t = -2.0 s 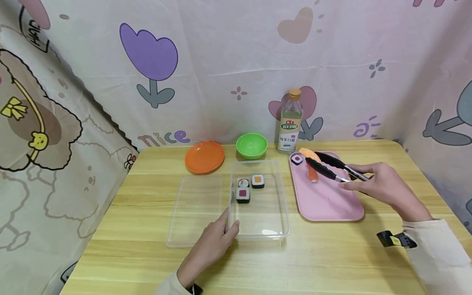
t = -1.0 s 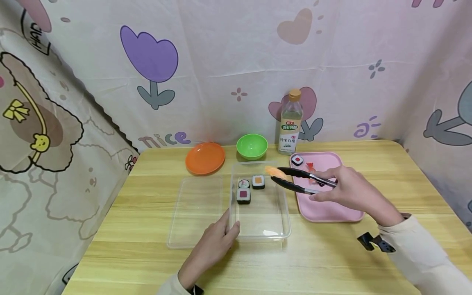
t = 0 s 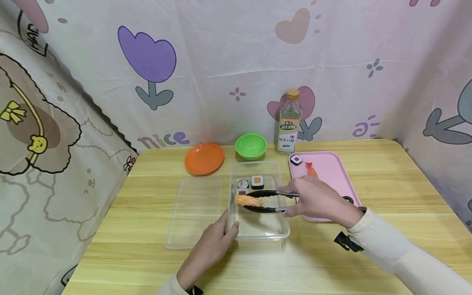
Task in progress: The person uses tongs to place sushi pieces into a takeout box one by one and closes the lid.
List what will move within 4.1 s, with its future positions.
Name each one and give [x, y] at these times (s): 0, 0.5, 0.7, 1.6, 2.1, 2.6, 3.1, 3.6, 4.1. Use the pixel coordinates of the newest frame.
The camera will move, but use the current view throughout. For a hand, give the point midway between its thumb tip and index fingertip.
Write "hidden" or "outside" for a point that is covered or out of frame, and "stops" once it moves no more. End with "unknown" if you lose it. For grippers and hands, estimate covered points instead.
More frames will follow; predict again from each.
black and silver tongs: [279, 202] [275, 206] [275, 206] [275, 204] [287, 192] [305, 181] [328, 175] [339, 182] [339, 187]
orange salmon nigiri: [249, 201] [249, 210] [248, 210] [251, 213] stops
right hand: [279, 206] [275, 211] [274, 212] [274, 210] [286, 197] [305, 187] [329, 181] [340, 186] [339, 190]

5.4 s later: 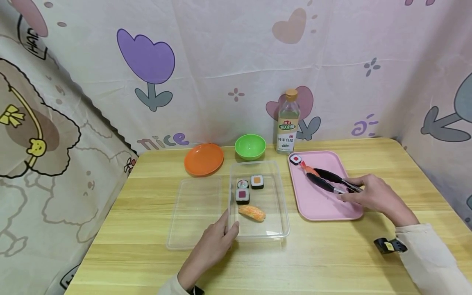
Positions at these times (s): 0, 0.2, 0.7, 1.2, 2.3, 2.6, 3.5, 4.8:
black and silver tongs: [339, 186] [340, 182] [336, 178] [323, 180] [294, 185] [289, 185] [283, 184] [308, 166]
red shrimp nigiri: [310, 170] [311, 166] [303, 161] [289, 165] [261, 179] [259, 183] [260, 189] [261, 195]
right hand: [339, 191] [340, 187] [338, 183] [323, 185] [294, 190] [288, 192] [289, 193] [305, 169]

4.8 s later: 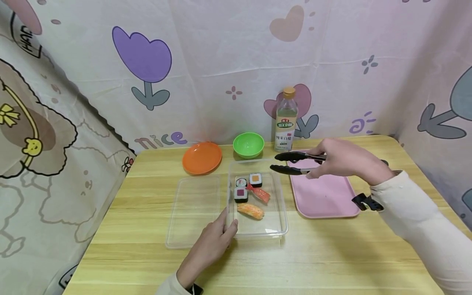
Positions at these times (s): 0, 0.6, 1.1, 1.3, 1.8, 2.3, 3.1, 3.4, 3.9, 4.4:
black and silver tongs: [305, 164] [324, 160] [322, 164] [321, 165] [321, 165] [321, 166] [326, 169] [322, 171] [302, 183] [285, 197]
maki roll with round red center: [293, 157] [293, 157] [293, 157] [293, 157] [294, 157] [293, 157] [294, 156] [287, 160] [266, 178] [250, 198]
right hand: [303, 168] [321, 163] [320, 166] [319, 167] [319, 168] [319, 169] [327, 172] [323, 176] [302, 190] [285, 202]

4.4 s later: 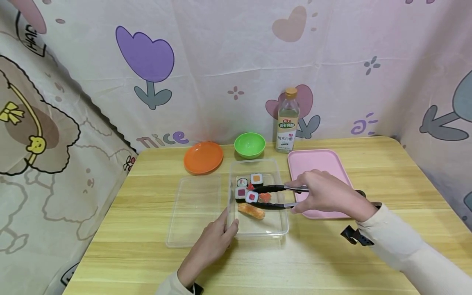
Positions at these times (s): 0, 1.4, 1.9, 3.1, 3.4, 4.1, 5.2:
black and silver tongs: [286, 197] [275, 208] [276, 207] [316, 175] [334, 168] [362, 167] [369, 169]
maki roll with round red center: [251, 197] [242, 220] [249, 223] stops
right hand: [286, 202] [275, 213] [275, 211] [316, 179] [333, 172] [362, 167] [372, 172]

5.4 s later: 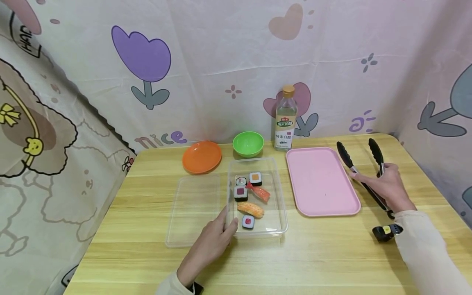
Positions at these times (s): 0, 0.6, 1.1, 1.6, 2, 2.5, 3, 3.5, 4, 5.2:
clear plastic lid: [194, 210] [194, 210] [194, 210] [194, 210] [197, 210] [196, 207] [188, 200] [193, 186] [231, 184] [252, 156]
left hand: [231, 212] [204, 202] [179, 205] [167, 209] [165, 212] [162, 205] [150, 197] [156, 188] [194, 182] [211, 169]
right hand: [371, 169] [376, 168] [353, 171] [324, 180] [307, 185] [301, 186] [294, 185] [286, 185] [269, 186] [283, 167]

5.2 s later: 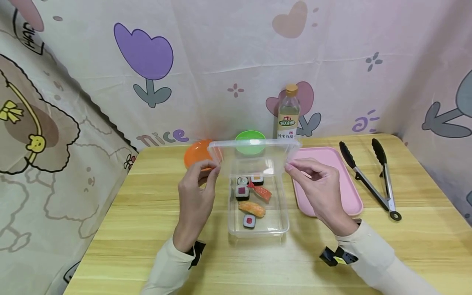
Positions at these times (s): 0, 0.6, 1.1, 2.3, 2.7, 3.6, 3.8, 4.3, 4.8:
clear plastic lid: [254, 156] [255, 163] [257, 171] [258, 193] stops
left hand: [213, 168] [217, 167] [215, 172] [229, 199] [229, 200] [228, 191] [235, 187] [238, 189] [228, 189]
right hand: [285, 167] [287, 163] [288, 167] [277, 201] [277, 202] [272, 193] [266, 191] unknown

